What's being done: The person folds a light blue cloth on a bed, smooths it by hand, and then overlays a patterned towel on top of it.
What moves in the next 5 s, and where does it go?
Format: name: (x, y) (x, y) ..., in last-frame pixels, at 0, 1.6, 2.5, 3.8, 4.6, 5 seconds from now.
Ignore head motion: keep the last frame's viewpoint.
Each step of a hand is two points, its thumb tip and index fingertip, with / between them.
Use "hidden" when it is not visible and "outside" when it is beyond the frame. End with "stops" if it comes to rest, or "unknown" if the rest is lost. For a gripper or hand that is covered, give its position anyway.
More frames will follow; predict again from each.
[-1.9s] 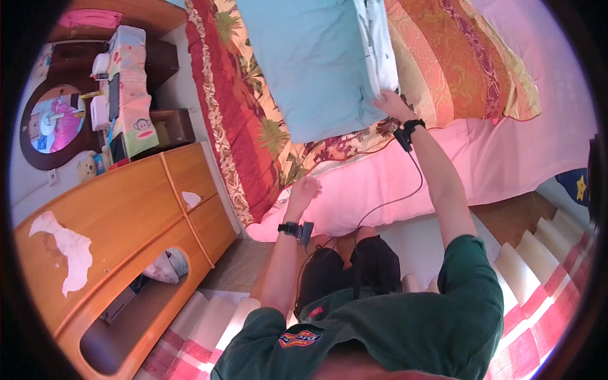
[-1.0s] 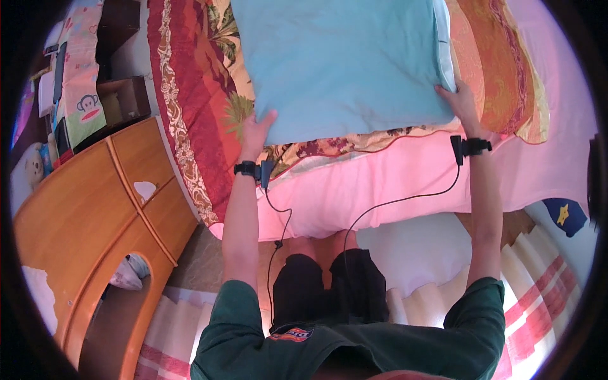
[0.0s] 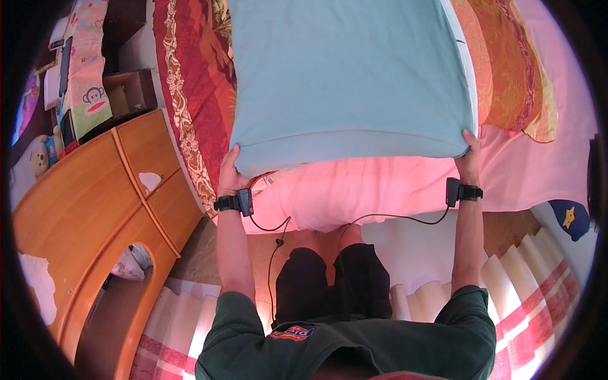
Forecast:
light blue cloth with white patterned edge: (350, 66) (342, 90) (341, 106) (341, 104) (333, 46) (342, 42)
left hand: (238, 144)/(251, 138) (272, 164)/(262, 164) (283, 173)/(278, 166) (257, 190)/(259, 184) (414, 115)/(399, 107) (428, 99)/(419, 94)
right hand: (464, 130)/(457, 118) (430, 158)/(430, 158) (415, 159)/(411, 160) (428, 177)/(429, 183) (407, 198)/(405, 184) (405, 198)/(404, 192)

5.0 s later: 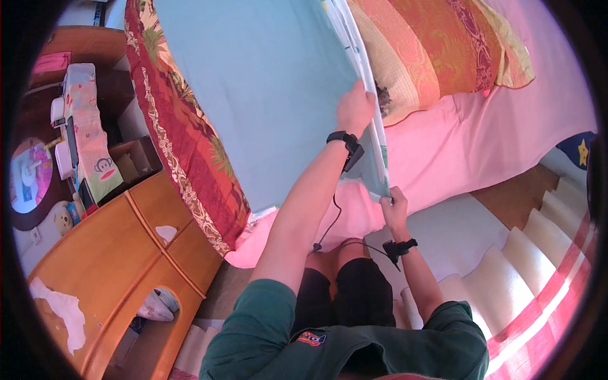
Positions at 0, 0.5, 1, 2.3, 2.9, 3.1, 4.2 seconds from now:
light blue cloth with white patterned edge: (275, 76) (274, 87) (291, 113) (295, 128) (292, 90) (285, 91) (263, 54)
left hand: (370, 94)/(361, 93) (382, 94)/(377, 92) (268, 173)/(257, 173) (261, 227)/(258, 223) (271, 215)/(265, 217) (268, 216)/(262, 217) (243, 224)/(241, 222)
right hand: (387, 198)/(385, 193) (401, 190)/(400, 191) (407, 171)/(407, 170) (417, 175)/(418, 176) (414, 173)/(415, 168) (410, 170)/(411, 167) (421, 167)/(421, 165)

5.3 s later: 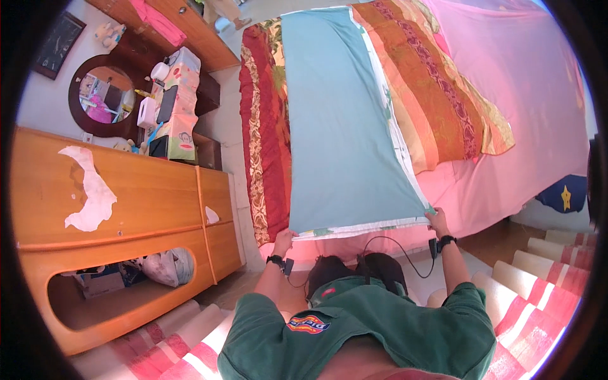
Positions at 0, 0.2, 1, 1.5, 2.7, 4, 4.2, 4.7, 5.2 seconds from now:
light blue cloth with white patterned edge: (344, 119) (342, 127) (351, 153) (353, 165) (347, 160) (347, 160) (347, 160) (350, 168) (341, 154)
left hand: (291, 233)/(297, 236) (297, 241)/(303, 243) (303, 247)/(309, 248) (303, 236)/(305, 233) (304, 230)/(303, 227) (277, 221)/(276, 223) (301, 226)/(300, 227) (309, 232)/(306, 231) (284, 235)/(277, 233)
right hand: (427, 213)/(433, 209) (425, 226)/(429, 226) (412, 235)/(418, 238) (417, 225)/(421, 223) (375, 218)/(375, 219) (378, 233)/(378, 232) (409, 229)/(413, 227) (405, 229)/(416, 231) (412, 240)/(418, 237)

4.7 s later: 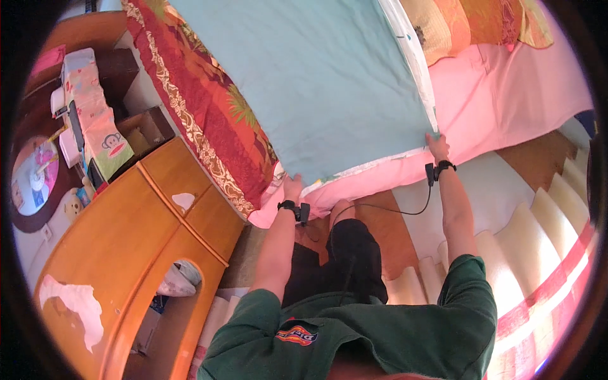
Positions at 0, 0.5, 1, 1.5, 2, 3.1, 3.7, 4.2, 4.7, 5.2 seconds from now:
light blue cloth with white patterned edge: (318, 71) (293, 65) (241, 150) (251, 198) (285, 214) (246, 265) (217, 58) (252, 30) (261, 38) (276, 40)
left hand: (294, 177)/(291, 175) (262, 210)/(251, 212) (179, 277)/(171, 272) (172, 308)/(155, 302) (232, 308)/(233, 305) (244, 350)/(246, 345) (161, 225)/(159, 216) (142, 75)/(144, 74) (192, 74)/(180, 85) (236, 137)/(236, 136)
right hand: (420, 134)/(434, 133) (440, 166)/(447, 158) (539, 217)/(539, 201) (536, 224)/(546, 200) (500, 262)/(500, 256) (481, 312)/(483, 308) (485, 107)/(475, 94) outside (378, 27)/(390, 24) (387, 97)/(388, 98)

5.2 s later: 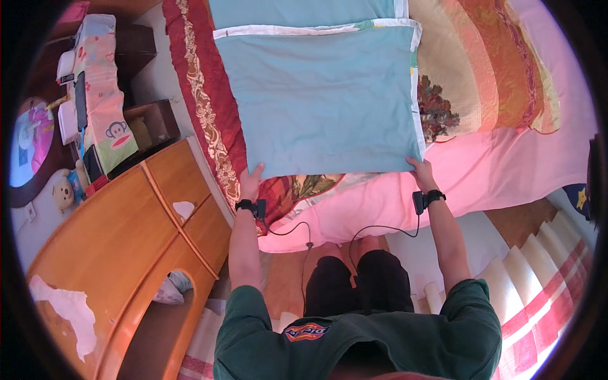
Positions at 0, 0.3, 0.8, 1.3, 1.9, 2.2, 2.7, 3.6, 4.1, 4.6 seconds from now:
light blue cloth with white patterned edge: (323, 76) (327, 77) (338, 107) (328, 88) (328, 88) (328, 88) (311, 68) (328, 75) (322, 66) (313, 80)
left hand: (263, 164)/(261, 161) (259, 190)/(254, 180) (287, 254)/(284, 249) (281, 239)/(274, 236) (234, 2)/(226, 5) outside outside outside outside outside
right hand: (409, 158)/(408, 157) (419, 180)/(419, 178) (427, 241)/(429, 234) (414, 226)/(420, 222) outside outside outside outside outside outside

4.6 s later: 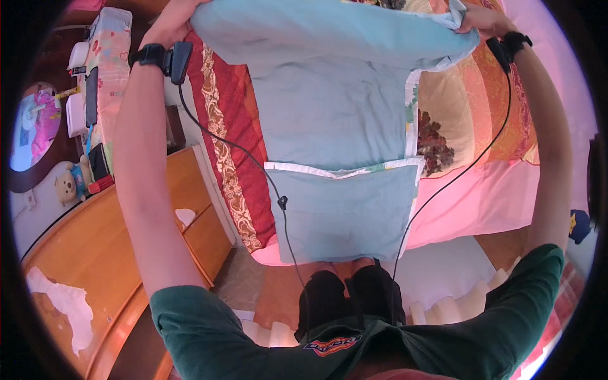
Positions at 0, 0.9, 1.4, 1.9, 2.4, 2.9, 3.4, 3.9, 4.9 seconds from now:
light blue cloth with white patterned edge: (334, 119) (346, 162) (341, 179) (345, 171) (342, 173) (344, 177) (348, 187) (345, 177) (335, 168)
left hand: outside (268, 158)/(271, 152) (278, 174)/(261, 167) (289, 228)/(279, 225) (290, 238)/(286, 233) (289, 252)/(286, 247) (294, 174)/(283, 162) (289, 155)/(292, 140) (273, 74)/(265, 82)
right hand: (467, 35)/(462, 29) (425, 156)/(419, 148) (419, 173)/(433, 157) (401, 230)/(412, 228) (397, 238)/(407, 232) (399, 254)/(406, 254) (414, 178)/(423, 163) (414, 156)/(406, 141) (412, 78)/(421, 80)

